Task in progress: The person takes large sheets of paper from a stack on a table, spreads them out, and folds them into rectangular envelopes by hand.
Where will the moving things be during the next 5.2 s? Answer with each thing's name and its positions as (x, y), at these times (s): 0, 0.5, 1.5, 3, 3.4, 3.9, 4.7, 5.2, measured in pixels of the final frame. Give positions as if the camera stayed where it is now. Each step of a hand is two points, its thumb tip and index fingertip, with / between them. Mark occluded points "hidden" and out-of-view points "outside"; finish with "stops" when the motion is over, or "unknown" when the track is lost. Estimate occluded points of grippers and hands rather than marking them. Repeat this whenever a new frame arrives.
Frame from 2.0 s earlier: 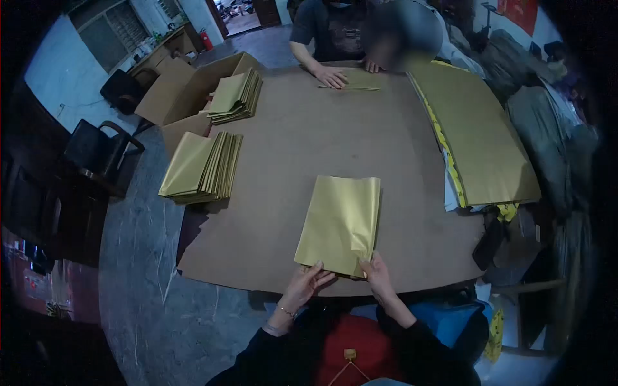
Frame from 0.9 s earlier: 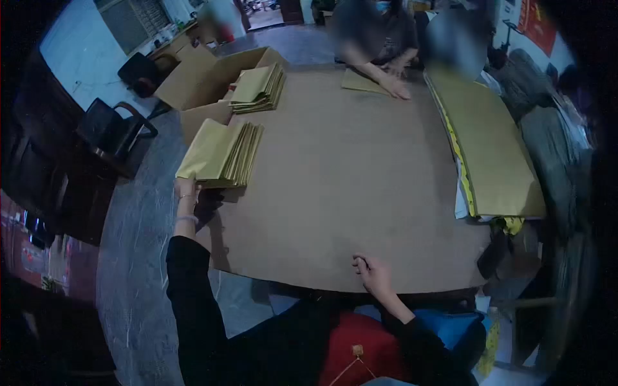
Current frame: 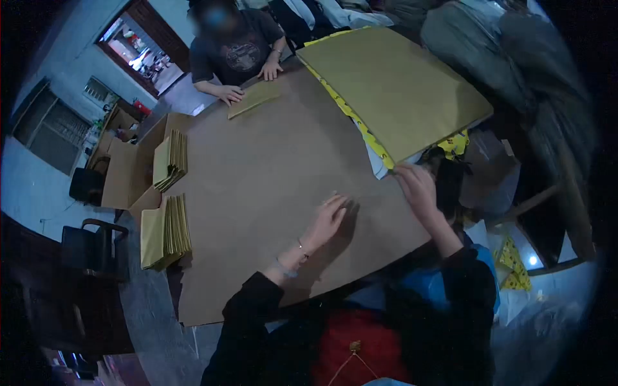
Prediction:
large gold paper sheet: (398, 89) (398, 89) (396, 82) (396, 81) (394, 81) (396, 84) (394, 81) (389, 71)
left hand: (343, 211)/(345, 199) (401, 145)/(406, 140) (394, 128)/(390, 134) (388, 127)/(382, 135) (388, 128)/(378, 136) (388, 128)/(385, 136) (389, 130)/(390, 135) (392, 111)/(396, 103)
right hand: (399, 180)/(398, 168) (412, 148)/(408, 143) (411, 149)/(409, 138) (407, 161)/(401, 147) (405, 146)/(405, 143) (403, 139)/(408, 138) (411, 139)/(418, 116) (448, 128)/(451, 106)

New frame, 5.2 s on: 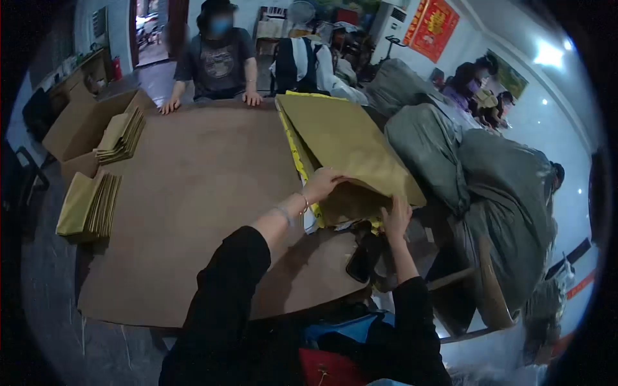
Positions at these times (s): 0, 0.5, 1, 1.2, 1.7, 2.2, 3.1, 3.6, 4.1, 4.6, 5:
large gold paper sheet: (348, 145) (383, 114) (224, 54) (163, 81) (183, 260) (214, 268) (201, 257) (202, 257) (204, 257) (204, 242) (203, 242)
left hand: (345, 180)/(350, 175) (328, 38)/(334, 26) (69, 70)/(80, 57) (59, 89)/(67, 81) (59, 132)/(69, 134) (122, 241)/(131, 234) (127, 266)/(131, 263) (129, 289)/(136, 281) (149, 309)/(156, 299) (142, 261)/(143, 269) (142, 265)/(142, 274)
right hand: (384, 208)/(394, 191) (413, 207)/(439, 203) (333, 158)/(330, 160) (345, 124)/(329, 130) (292, 210)/(294, 213) (287, 222)/(289, 223) (281, 234)/(279, 230) (307, 275)/(300, 262) (319, 275)/(310, 266) (283, 224)/(281, 225) (280, 222)/(278, 217)

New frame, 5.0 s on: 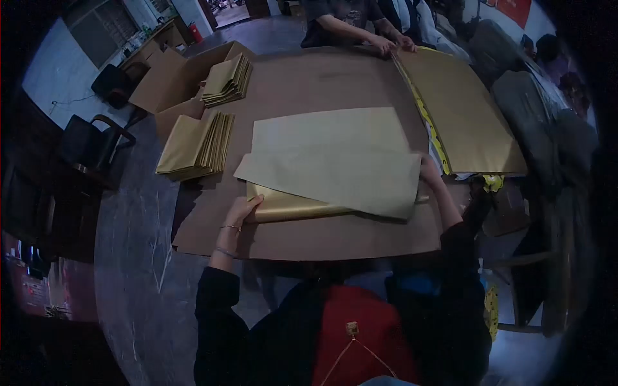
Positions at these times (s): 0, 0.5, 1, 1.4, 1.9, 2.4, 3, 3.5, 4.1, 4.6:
large gold paper sheet: (333, 174) (330, 168) (332, 163) (332, 164) (329, 162) (328, 162) (330, 162) (330, 163) (331, 161) (326, 160)
left hand: (263, 195)/(259, 205) (264, 198)/(258, 203) (256, 194)/(256, 206) (249, 202)/(246, 199) (257, 208)/(247, 205) (256, 205)/(247, 205) (258, 205)/(247, 206) (258, 204)/(247, 204) (262, 198)/(262, 186) (295, 204)/(279, 195)
right hand: (408, 163)/(406, 158) (400, 145)/(395, 145) (394, 140)/(395, 145) (394, 142)/(402, 145) (396, 136)/(405, 136) (399, 137)/(406, 137) (399, 137)/(405, 137) (400, 137)/(406, 139) (400, 136)/(406, 138) (399, 134)/(410, 131)

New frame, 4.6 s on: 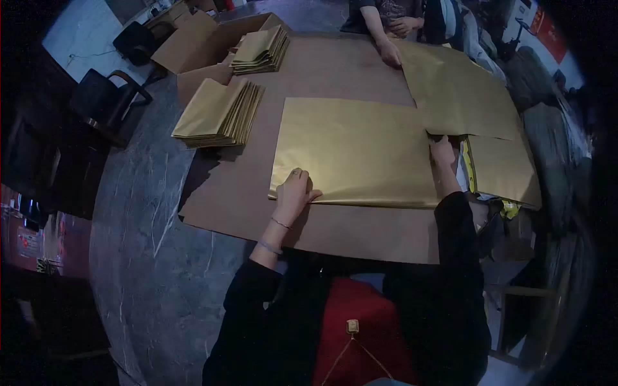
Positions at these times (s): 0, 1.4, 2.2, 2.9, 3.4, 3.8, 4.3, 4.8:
large gold paper sheet: (353, 151) (369, 157) (357, 154) (357, 154) (360, 156) (360, 156) (361, 152) (339, 149)
left hand: (320, 192)/(304, 180) (321, 200)/(306, 173) (254, 199)/(236, 187) (344, 228)/(324, 200) (343, 220)/(331, 194) (365, 231)/(356, 205) (371, 229)/(359, 202) (370, 233)/(366, 207)
right hand: (431, 140)/(441, 139) (448, 182)/(455, 172) (448, 180)/(450, 172) (447, 182)/(451, 171) (449, 180)/(455, 174) (446, 194)/(449, 203) (443, 199)/(437, 194) (375, 154)/(378, 144)

